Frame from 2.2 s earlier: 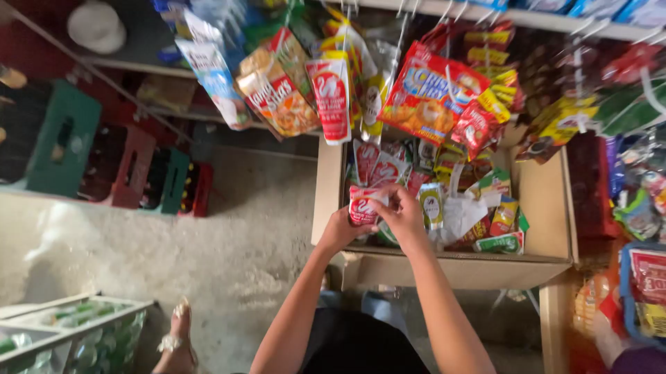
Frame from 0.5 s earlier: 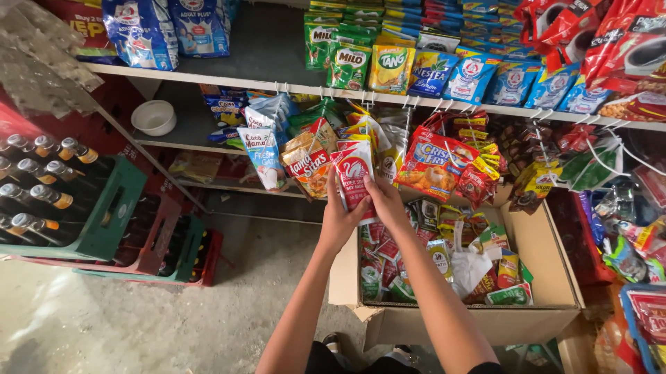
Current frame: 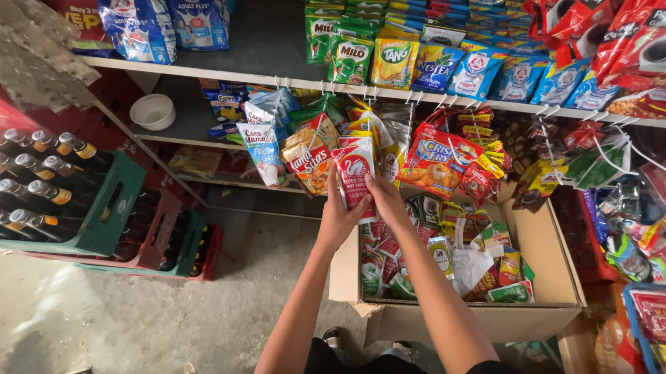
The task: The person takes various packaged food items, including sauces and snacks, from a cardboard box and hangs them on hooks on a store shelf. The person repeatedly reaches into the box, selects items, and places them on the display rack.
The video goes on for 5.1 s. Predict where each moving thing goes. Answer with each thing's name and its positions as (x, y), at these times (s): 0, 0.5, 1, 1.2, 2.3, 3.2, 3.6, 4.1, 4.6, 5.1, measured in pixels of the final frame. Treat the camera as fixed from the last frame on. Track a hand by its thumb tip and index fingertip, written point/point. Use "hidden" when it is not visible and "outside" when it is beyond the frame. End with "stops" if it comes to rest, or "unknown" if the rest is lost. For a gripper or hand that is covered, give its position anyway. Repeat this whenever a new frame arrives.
white wire hook: hidden hidden hidden hidden (397, 252) (421, 248) (434, 257) (388, 251) (324, 234) (359, 226)
left hand: (368, 199)/(332, 163) (367, 201)/(333, 164) (365, 198)/(339, 166) (368, 201)/(342, 169) (397, 272)/(396, 267) (418, 256)/(423, 261) (429, 260)/(434, 258) (390, 261)/(399, 268) (329, 250)/(335, 253) (367, 242)/(370, 249)
right hand: (369, 176)/(359, 180) (370, 175)/(379, 155) (370, 177)/(370, 147) (368, 185)/(375, 149) (413, 283)/(406, 264) (444, 269)/(441, 264) (462, 275)/(453, 273) (412, 280)/(406, 287) (327, 258)/(326, 266) (372, 246)/(369, 256)

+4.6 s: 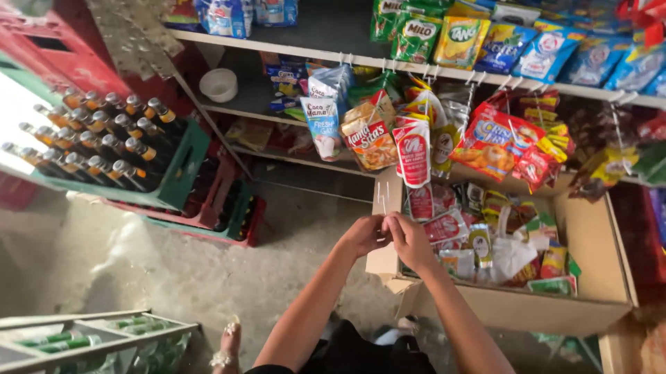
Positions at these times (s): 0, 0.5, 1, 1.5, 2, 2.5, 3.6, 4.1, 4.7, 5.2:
red and white soy sauce pouch: (413, 153) (413, 153) (413, 153) (413, 153) (414, 131) (417, 112) (411, 64) outside outside outside
hook with a bunch of soy sauce pouches and yellow sachets: (421, 114) (421, 114) (421, 114) (421, 114) (426, 104) (413, 85) (393, 35) outside outside outside
white wire hook: (383, 199) (418, 195) (450, 215) hidden hidden hidden hidden hidden hidden hidden
left hand: (384, 216)/(390, 220) (422, 213)/(425, 220) (458, 233)/(460, 230) (413, 183)/(404, 174) (416, 164)/(404, 153) (412, 129)/(424, 124) (397, 83)/(418, 81) outside/(358, 6) outside (307, 12)/(328, 13)
right hand: (390, 217)/(387, 226) (435, 210)/(429, 220) (478, 233)/(481, 213) (478, 180)/(475, 161) (426, 119)/(423, 113) (438, 76)/(434, 86) (449, 8)/(438, 31) outside outside outside

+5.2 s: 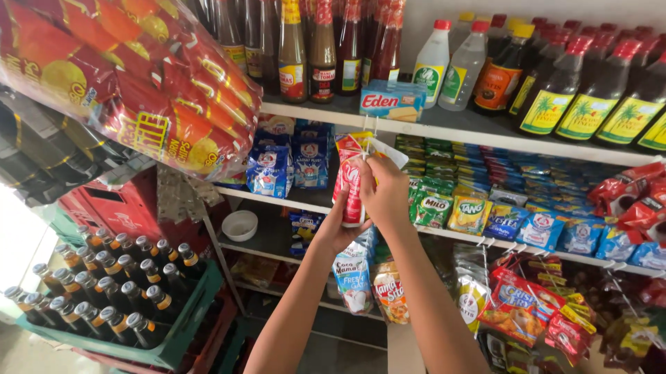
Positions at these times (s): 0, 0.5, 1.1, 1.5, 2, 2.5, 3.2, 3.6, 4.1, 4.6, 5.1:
hook with a bunch of soy sauce pouches and yellow sachets: (359, 156) (361, 171) (373, 169) (373, 169) (373, 169) (373, 169) (373, 169) (373, 169) (373, 169) (373, 169) (349, 150)
hook with a bunch of Mama Sita's packets: (391, 292) (391, 292) (383, 279) (384, 264) (392, 263) (397, 258) (439, 211) (448, 164) (430, 187) (435, 196) (433, 183)
left hand: (345, 189)/(361, 189) (332, 210)/(356, 210) (383, 311)/(380, 296) (418, 288)/(408, 254) (397, 294)/(374, 281) (382, 265)/(396, 261) (413, 217)/(439, 213) (422, 170)/(449, 167) (405, 199)/(427, 194) (368, 261)/(360, 240) (363, 194)/(334, 175)
right hand: (362, 162)/(365, 167) (385, 196)/(383, 186) (389, 269)/(387, 264) (406, 243)/(405, 240) (411, 241)/(407, 238) (420, 240)/(416, 240) (490, 187)/(479, 189) (487, 124)/(483, 128) (453, 175)/(446, 171) (464, 203)/(488, 181) (360, 164)/(365, 157)

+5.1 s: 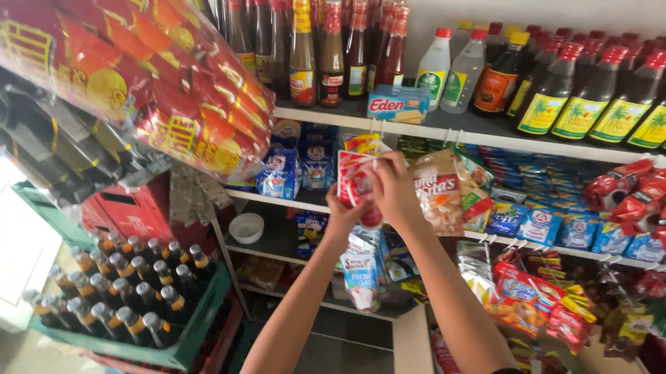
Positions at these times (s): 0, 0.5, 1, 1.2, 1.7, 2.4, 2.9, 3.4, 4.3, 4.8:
red and white soy sauce pouch: (362, 189) (353, 166) (325, 159) (320, 158) (312, 171) stops
hook with a bunch of soy sauce pouches and yellow sachets: (359, 161) (357, 142) (329, 135) (322, 135) (332, 164) stops
hook with a bunch of Mama Sita's packets: (439, 193) (439, 193) (439, 193) (439, 193) (439, 193) (417, 183) (408, 175) (383, 175) stops
left hand: (370, 200)/(340, 184) (369, 171)/(363, 163) (346, 167)/(337, 156) (343, 170)/(339, 160) (346, 213)/(337, 208) (423, 196)/(431, 183) (413, 180)/(418, 172) (386, 174)/(400, 174) (390, 180)/(397, 175) (391, 184)/(399, 180)
right hand: (370, 172)/(374, 166) (375, 155)/(368, 141) (352, 147)/(344, 134) (347, 150)/(337, 135) (422, 170)/(427, 157) (432, 165)/(428, 153) (431, 159)/(424, 144) (405, 154)/(395, 142) (405, 155)/(399, 146) (404, 158)/(402, 150)

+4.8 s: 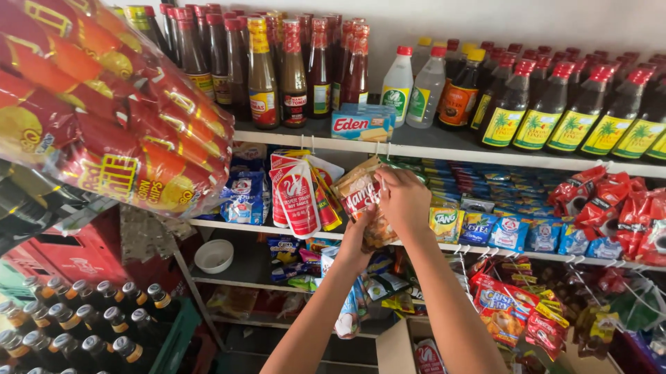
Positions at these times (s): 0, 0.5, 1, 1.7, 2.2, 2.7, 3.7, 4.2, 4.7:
hook with a bunch of Mama Sita's packets: (365, 199) (355, 206) (345, 216) stops
left hand: (369, 207)/(377, 203) (359, 242)/(368, 241) (366, 277)/(362, 266) (406, 344)/(406, 320) outside outside outside outside outside
right hand: (382, 182)/(380, 173) (377, 214)/(378, 192) (381, 273)/(372, 258) (419, 343)/(415, 318) outside outside outside outside outside

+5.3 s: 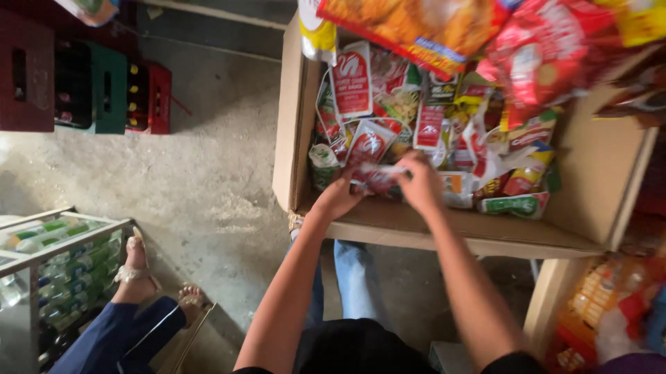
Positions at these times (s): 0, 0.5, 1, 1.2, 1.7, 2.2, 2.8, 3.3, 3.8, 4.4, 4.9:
red and white soy sauce pouch: (377, 177) (388, 204) (233, 175) outside hidden hidden hidden hidden hidden hidden hidden
left hand: (364, 191)/(361, 163) (387, 195)/(379, 175) (261, 170)/(229, 132) outside unknown
right hand: (396, 171)/(399, 164) (408, 162)/(413, 154) (270, 116)/(288, 75) outside unknown

